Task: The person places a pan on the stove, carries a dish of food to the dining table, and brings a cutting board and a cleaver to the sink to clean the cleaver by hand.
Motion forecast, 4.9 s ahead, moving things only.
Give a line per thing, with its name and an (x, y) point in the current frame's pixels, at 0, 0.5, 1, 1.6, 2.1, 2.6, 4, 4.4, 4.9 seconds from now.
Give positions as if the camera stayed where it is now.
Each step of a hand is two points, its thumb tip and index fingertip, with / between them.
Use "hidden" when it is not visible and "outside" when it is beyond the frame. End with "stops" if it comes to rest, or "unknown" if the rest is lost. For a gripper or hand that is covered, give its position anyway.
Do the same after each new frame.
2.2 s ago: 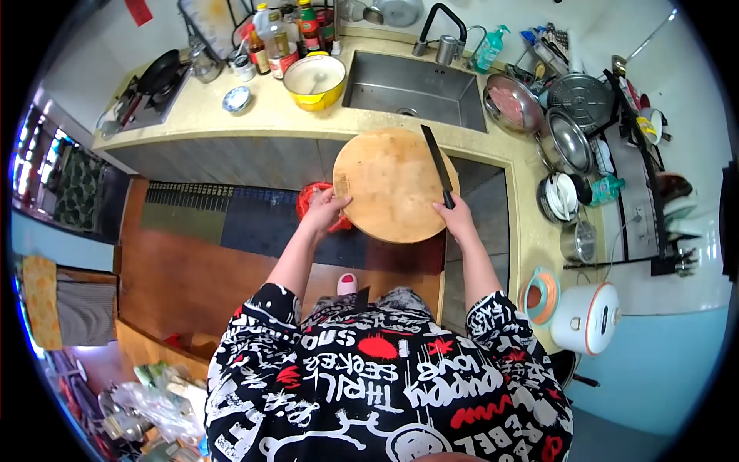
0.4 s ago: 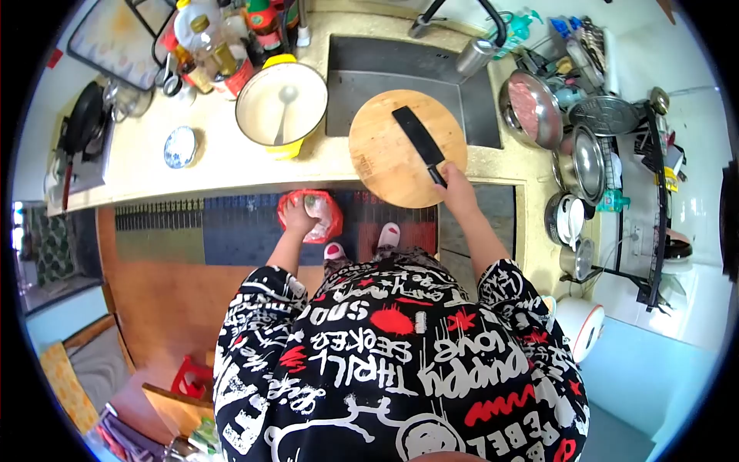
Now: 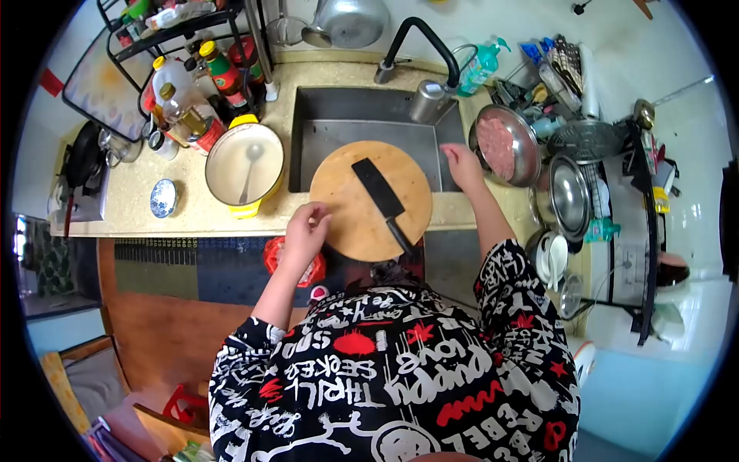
round wooden cutting board: (371, 200) (371, 200) (371, 200) (371, 200) (371, 200) (366, 202) (380, 170) (386, 159) (386, 159)
black cleaver: (381, 196) (381, 196) (381, 196) (390, 182) (413, 137) (411, 147) (423, 140) (407, 140) (408, 149)
left hand: (326, 218)/(323, 207) (373, 160)/(366, 154) (362, 197)/(353, 197) (402, 211)/(387, 219) (388, 187)/(385, 184) (324, 228)/(306, 238) (357, 179)/(353, 178) (381, 142)/(390, 149) (410, 133)/(413, 136)
right hand: (448, 151)/(444, 147) (412, 68)/(407, 60) (438, 98)/(438, 98) (405, 238)/(410, 220) (432, 174)/(435, 160) (425, 174)/(427, 165) (436, 166)/(438, 158) (425, 167)/(429, 158) (431, 154)/(433, 146)

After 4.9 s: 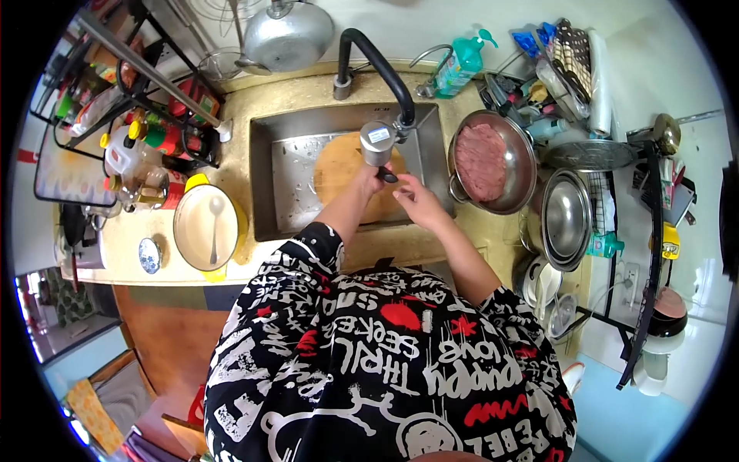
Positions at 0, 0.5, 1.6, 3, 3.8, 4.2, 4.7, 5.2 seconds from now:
black cleaver: (381, 169) (376, 167) (372, 180) (362, 188) (349, 210) (344, 219) (343, 200) (339, 205)
left hand: (381, 153)/(384, 157) (383, 177)/(384, 172) (379, 208)/(374, 211) (373, 220)/(365, 223) (350, 259)/(343, 244) (346, 268)/(337, 254) (343, 263)/(334, 246) (340, 266)/(329, 248)
right hand: (395, 193)/(400, 179) (408, 193)/(406, 186) (398, 157)/(397, 158) (499, 42)/(485, 43) (356, 218)/(351, 198) (356, 207)/(347, 188) (338, 231)/(336, 225) (330, 215)/(333, 210)

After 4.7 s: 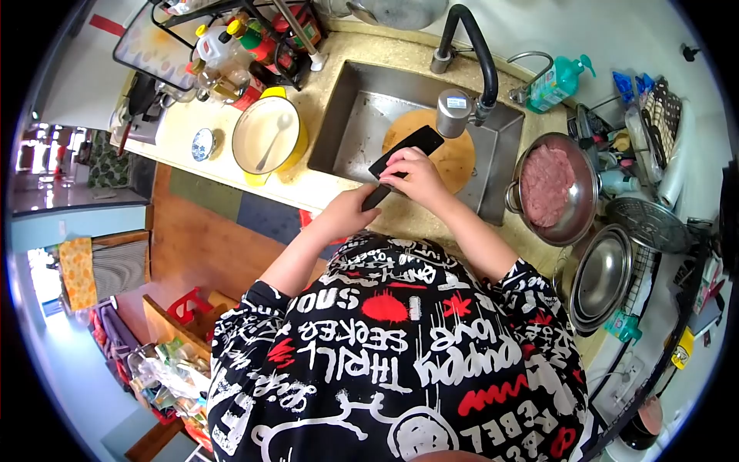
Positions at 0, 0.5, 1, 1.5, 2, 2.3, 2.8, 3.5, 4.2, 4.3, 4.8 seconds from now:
black cleaver: (403, 156) (397, 158) (443, 148) (450, 161) (403, 180) (381, 185) (339, 185) (334, 182) (316, 169) stops
left hand: (378, 213)/(377, 194) (374, 214)/(372, 194) (424, 187)/(419, 174) (424, 206)/(420, 192) (392, 233)/(385, 218) (368, 237)/(362, 221) (326, 242)/(322, 223) (321, 239)/(314, 218) (302, 244)/(292, 221) (296, 246)/(287, 224) (302, 249)/(291, 227)
right hand: (386, 180)/(386, 174) (385, 163)/(390, 159) (456, 165)/(453, 164) (435, 177)/(439, 172) (392, 215)/(382, 192) (383, 200)/(377, 175) (336, 187)/(340, 183) (322, 199)/(325, 196) (308, 193)/(316, 186) (322, 153)/(331, 149) (303, 171)/(311, 163)

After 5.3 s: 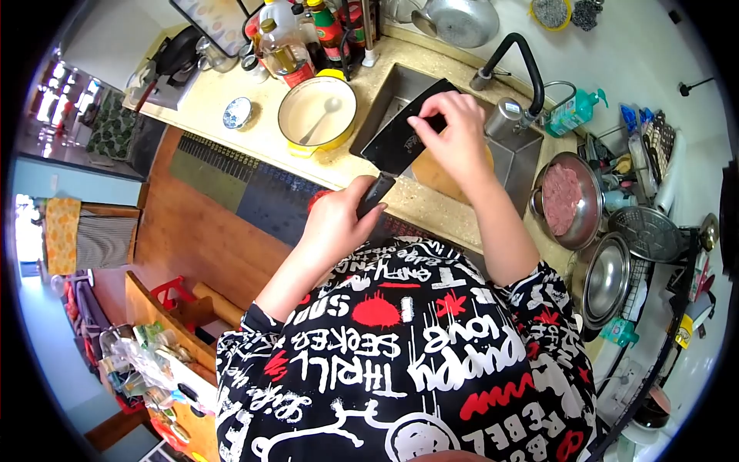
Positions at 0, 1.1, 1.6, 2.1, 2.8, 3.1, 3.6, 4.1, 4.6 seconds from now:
black cleaver: (405, 133) (414, 130) (412, 126) (410, 132) (419, 137) (419, 135) (419, 132) (361, 141) (237, 169)
left hand: (381, 207)/(372, 184) (386, 200)/(377, 177) (382, 195)/(373, 173) (384, 198)/(377, 177) (390, 204)/(381, 181) (388, 203)/(380, 181) (387, 200)/(379, 179) (335, 209)/(326, 190) (246, 236)/(233, 222)
right hand: (412, 122)/(426, 118) (396, 142)/(419, 133) (398, 167)/(394, 121) (429, 140)/(437, 100) (434, 110)/(451, 108) (436, 106)/(461, 104) (401, 133)/(427, 124) (369, 127)/(392, 123) (241, 183)/(252, 180)

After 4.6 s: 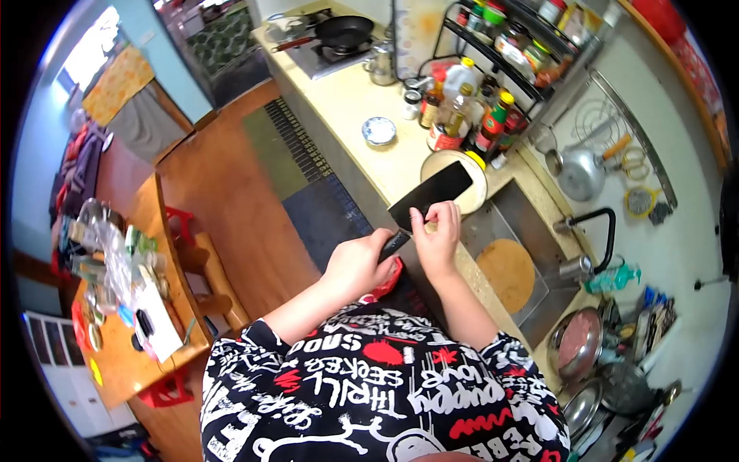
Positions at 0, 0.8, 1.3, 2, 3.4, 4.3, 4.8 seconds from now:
black cleaver: (426, 200) (292, 89) (292, 64) (284, 46) (282, 32) stops
glass pan lid: (288, 28) (288, 28) (288, 28) (288, 28) (286, 30) (328, 19) (344, 28)
white cloth: (288, 23) (288, 23) (288, 23) (288, 23) (289, 23) (332, 11) (349, 22)
left hand: (395, 256)/(389, 237) (224, 127)/(225, 118) (247, 69)/(249, 66) (301, 45)/(300, 43) (283, 26)/(289, 21) (323, 10)/(334, 4) (341, 19)/(350, 15)
right hand: (414, 211)/(431, 217) (288, 96)/(293, 100) (291, 66)/(292, 70) (277, 48)/(278, 52) (275, 34)/(277, 36) stops

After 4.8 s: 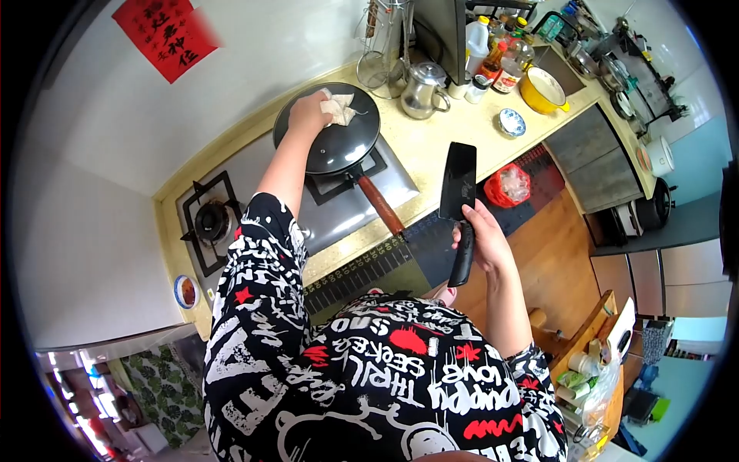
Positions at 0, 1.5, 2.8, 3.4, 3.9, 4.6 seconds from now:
black cleaver: (460, 191) (503, 195) (589, 158) (563, 182) (530, 159) (523, 186)
white cloth: (337, 109) (350, 237) (335, 240) stops
left hand: (330, 117)/(326, 99) (356, 256)/(341, 248) (574, 200)/(570, 199) (548, 239)/(543, 234) (505, 220)/(502, 232) (473, 235)/(477, 264)
right hand: (464, 205)/(457, 201) (510, 203)/(507, 205) (599, 148)/(595, 147) (555, 194)/(551, 192) (575, 177)/(559, 178) (530, 251)/(532, 179)

